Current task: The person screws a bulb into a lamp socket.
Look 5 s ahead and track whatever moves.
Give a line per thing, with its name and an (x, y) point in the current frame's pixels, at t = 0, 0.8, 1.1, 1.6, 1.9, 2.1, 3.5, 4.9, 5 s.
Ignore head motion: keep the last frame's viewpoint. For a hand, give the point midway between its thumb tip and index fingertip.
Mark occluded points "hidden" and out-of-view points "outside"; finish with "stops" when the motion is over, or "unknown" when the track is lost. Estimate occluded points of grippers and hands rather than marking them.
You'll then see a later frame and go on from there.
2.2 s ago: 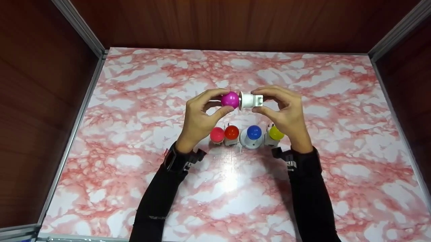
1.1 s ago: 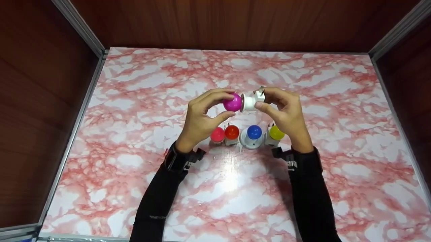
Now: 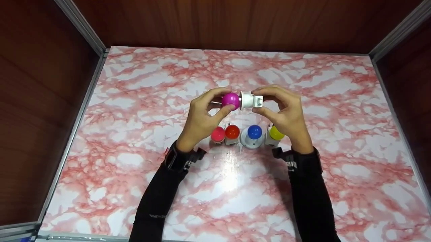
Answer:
magenta light bulb: (231, 101) (233, 102) (234, 104) (235, 104) (234, 100) (233, 100) (235, 101) (236, 91) (236, 92)
left hand: (236, 97) (239, 100) (241, 102) (240, 102) (236, 98) (235, 98) (238, 99) (241, 88) (241, 88)
right hand: (257, 100) (259, 98) (258, 98) (259, 98) (259, 98) (259, 98) (260, 96) (262, 89) (262, 90)

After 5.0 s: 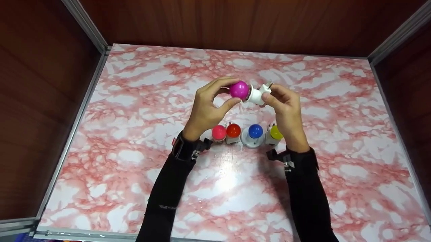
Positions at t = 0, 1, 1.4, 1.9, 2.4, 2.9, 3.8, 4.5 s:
magenta light bulb: (239, 90) (234, 87) (238, 86) (231, 93) (214, 107) (215, 130) (204, 147) (204, 147)
white plug-in lamp socket: (257, 95) (252, 91) (254, 89) (244, 96) (226, 111) (223, 134) (209, 152) (208, 154)
left hand: (244, 87) (238, 83) (237, 81) (229, 91) (214, 103) (217, 128) (208, 144) (207, 144)
right hand: (264, 89) (258, 92) (260, 89) (249, 96) (230, 109) (223, 133) (212, 149) (214, 154)

